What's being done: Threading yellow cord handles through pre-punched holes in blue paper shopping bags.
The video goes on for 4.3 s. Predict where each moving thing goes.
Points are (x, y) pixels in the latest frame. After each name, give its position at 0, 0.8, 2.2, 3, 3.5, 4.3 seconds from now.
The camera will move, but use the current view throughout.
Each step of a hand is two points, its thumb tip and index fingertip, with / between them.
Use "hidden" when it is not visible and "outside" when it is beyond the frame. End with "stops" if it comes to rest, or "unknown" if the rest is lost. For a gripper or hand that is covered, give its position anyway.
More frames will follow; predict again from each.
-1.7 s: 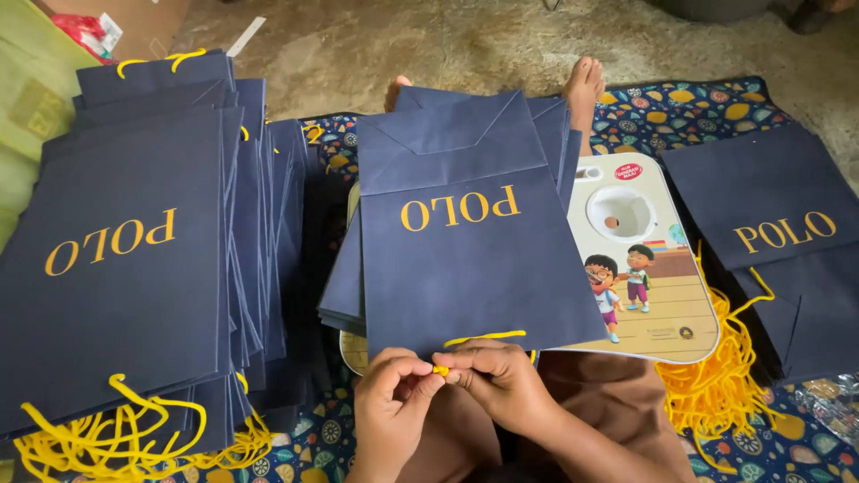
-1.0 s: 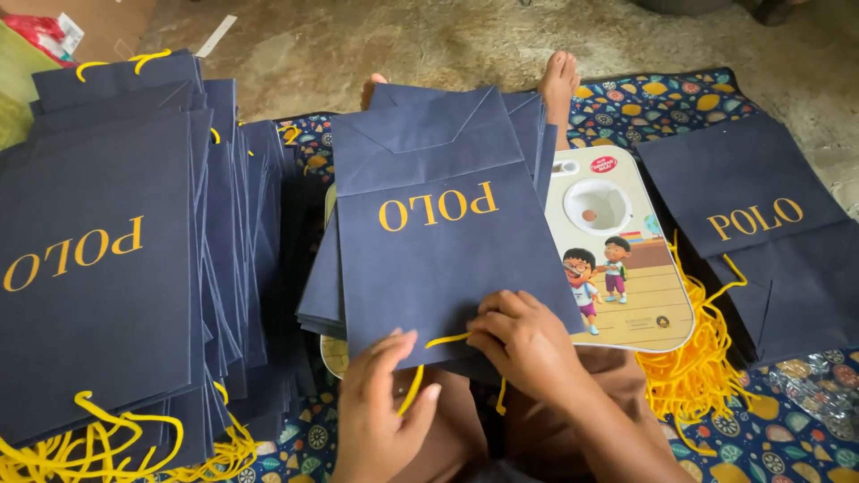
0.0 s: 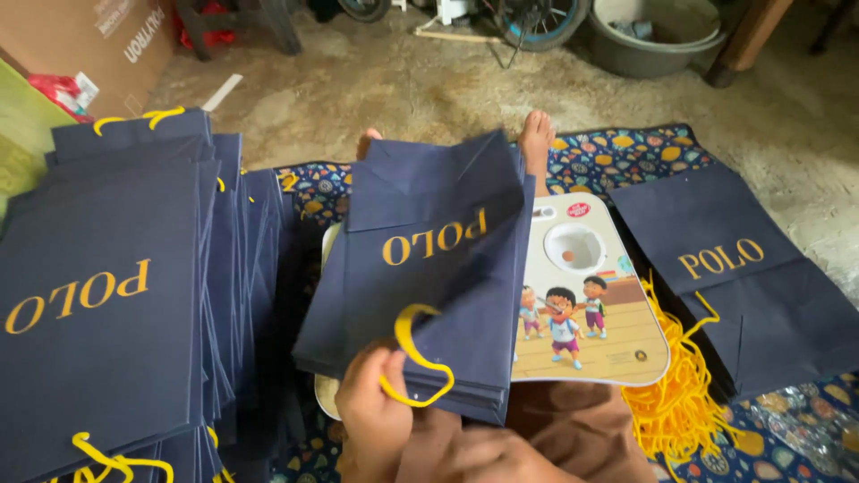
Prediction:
navy POLO paper bag: (436, 268) (431, 240) (434, 238) (424, 225) (414, 222) (423, 220)
yellow cord handle: (419, 397) (319, 405) (316, 377) stops
left hand: (400, 360)/(392, 351) (360, 376)/(336, 356) (384, 328)/(371, 311) (391, 330)/(375, 299) (391, 332)/(383, 305) (391, 334)/(390, 318)
right hand: outside (459, 378)/(456, 354) (510, 336)/(511, 324) (403, 319)/(403, 313) (384, 314)/(382, 311) (381, 320)/(380, 314)

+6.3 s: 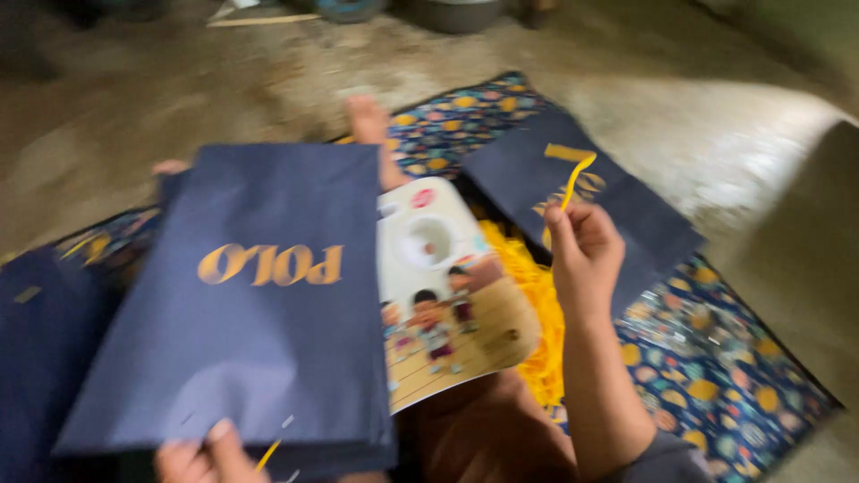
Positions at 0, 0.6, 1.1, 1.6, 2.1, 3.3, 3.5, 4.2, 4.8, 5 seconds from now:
navy POLO paper bag: (255, 295) (230, 307) (208, 307) (204, 308) (205, 313) (215, 315) (227, 313) (232, 314) (225, 314) (235, 315)
yellow cord handle: (569, 190) (252, 329) (216, 331) (216, 331) (202, 341) (214, 340) (231, 339) (244, 337) (233, 348) (246, 346)
left hand: (226, 429)/(203, 422) (211, 426)/(194, 405) (206, 429)/(191, 414) (209, 430)/(183, 410) (214, 430)/(186, 411) (219, 427)/(197, 410) (224, 427)/(195, 407) (207, 431)/(199, 409) (212, 436)/(202, 417) (212, 431)/(207, 417)
right hand: (549, 218)/(550, 219) (282, 379)/(274, 361) (206, 420)/(190, 416) (190, 414)/(181, 410) (174, 427)/(173, 429) (194, 413)/(176, 400) (204, 412)/(185, 394) (194, 415)/(183, 391) (189, 430)/(178, 418) (196, 431)/(191, 402)

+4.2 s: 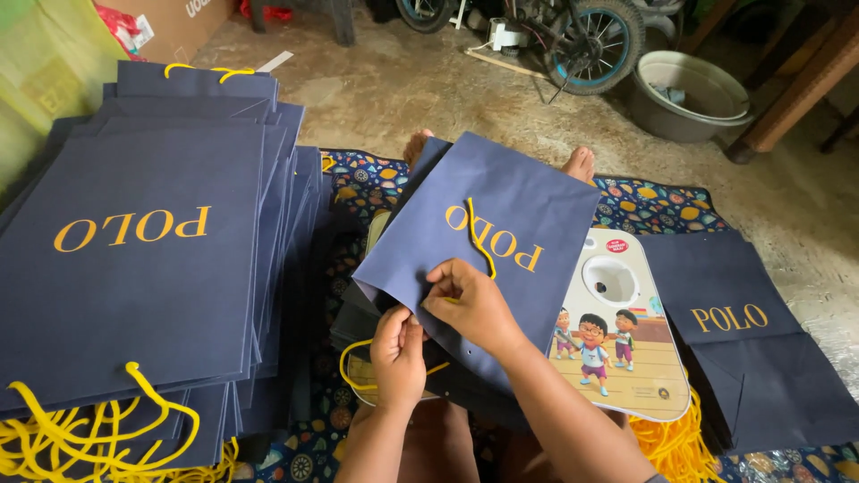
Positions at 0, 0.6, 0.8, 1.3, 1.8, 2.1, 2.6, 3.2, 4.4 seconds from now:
right hand: (433, 304)/(432, 285) (430, 312)/(435, 299) (431, 315)/(438, 294) (436, 315)/(435, 298) (429, 306)/(431, 303) (432, 308)/(431, 307) (432, 309)/(429, 298) (440, 310)/(437, 303) (436, 311)/(436, 297)

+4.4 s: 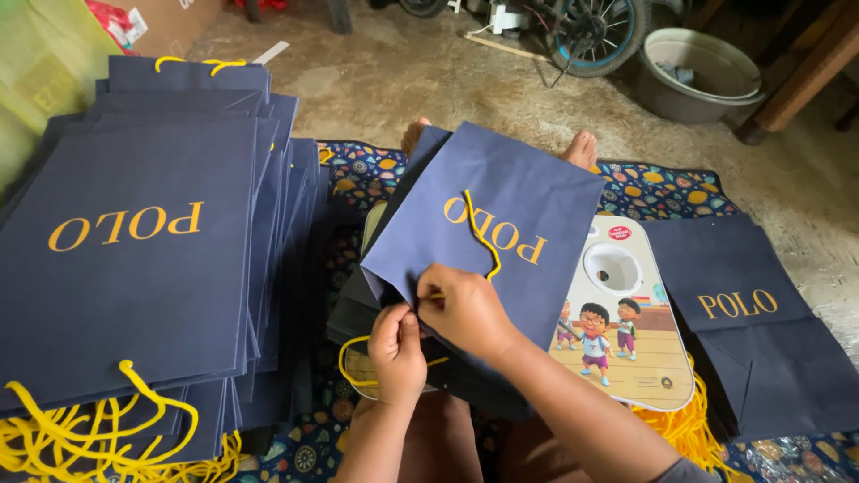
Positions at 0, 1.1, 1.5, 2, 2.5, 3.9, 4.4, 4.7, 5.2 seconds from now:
yellow cord handle: (497, 267) (494, 276) (494, 278) (493, 278) (495, 277) (409, 310) (456, 324) (466, 323) (448, 296)
left hand: (413, 318)/(415, 305) (411, 311)/(419, 309) (417, 306)/(421, 306) (415, 305)/(421, 306) (413, 309)/(416, 307) (308, 355)/(311, 348) (438, 362)/(432, 343) (456, 347)/(427, 330) (433, 322)/(426, 310)
right hand: (430, 308)/(429, 294) (432, 329)/(426, 289) (434, 323)/(426, 292) (437, 320)/(431, 290) (437, 312)/(432, 292) (430, 318)/(432, 303) (486, 249)/(497, 245) (502, 243)/(504, 245) (502, 305)/(494, 301)

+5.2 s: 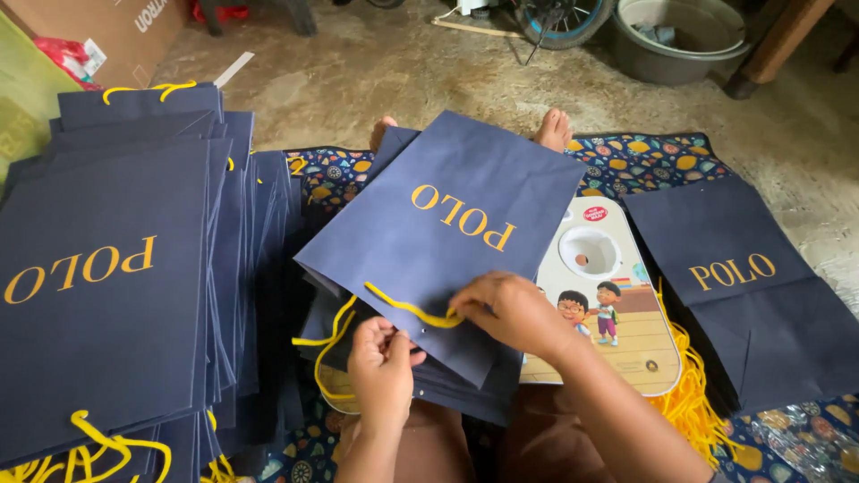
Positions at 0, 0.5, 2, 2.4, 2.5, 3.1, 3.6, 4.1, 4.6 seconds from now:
yellow cord handle: (409, 309) (393, 280) (408, 274) (413, 273) (409, 271) stops
left hand: (404, 335)/(396, 323) (397, 328)/(385, 311) (416, 326)/(409, 302) (416, 326)/(411, 304) (415, 326)/(408, 302) (416, 325)/(406, 294) (418, 324)/(409, 296) (404, 325)/(399, 297) (409, 328)/(401, 301)
right hand: (467, 310)/(458, 307) (433, 312)/(426, 305) (431, 315)/(431, 310) (426, 319)/(428, 310) (423, 318)/(425, 310) (428, 314)/(427, 312) (428, 315)/(425, 312) (419, 315)/(418, 309) (420, 313)/(419, 312)

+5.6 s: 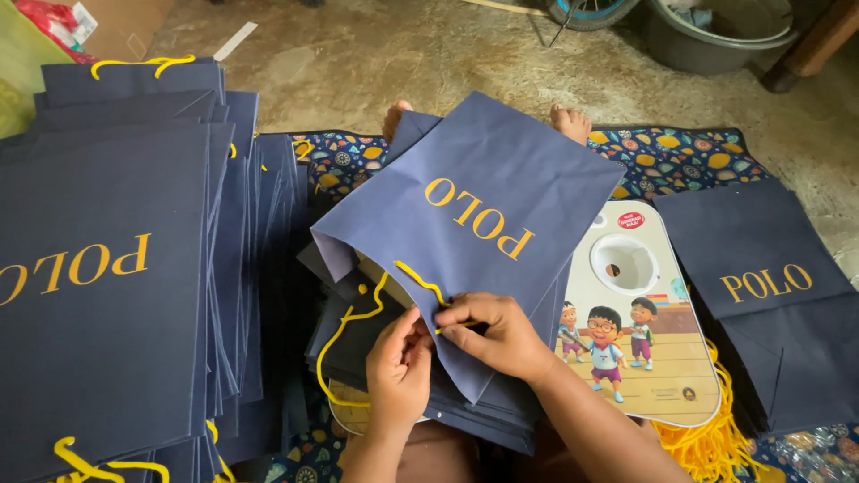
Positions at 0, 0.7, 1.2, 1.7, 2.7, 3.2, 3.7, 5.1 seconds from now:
navy POLO paper bag: (470, 235) (472, 235) (470, 237) (472, 238) (467, 235) (461, 240) (467, 234) (475, 315)
yellow cord handle: (427, 284) (428, 285) (426, 287) (440, 259) (423, 310) (391, 316) (392, 318) (427, 391)
left hand: (428, 344)/(418, 311) (434, 353)/(420, 312) (428, 346)/(414, 312) (413, 347)/(401, 307) (291, 400)/(240, 398) (426, 382)/(422, 359) (422, 368)/(411, 346) outside/(438, 482)
right hand: (451, 335)/(440, 323) (433, 363)/(437, 319) (436, 343)/(443, 337) (456, 329)/(462, 331) (438, 344)/(446, 318) (423, 378)/(428, 362) (432, 367)/(433, 358) (458, 481)/(454, 474)

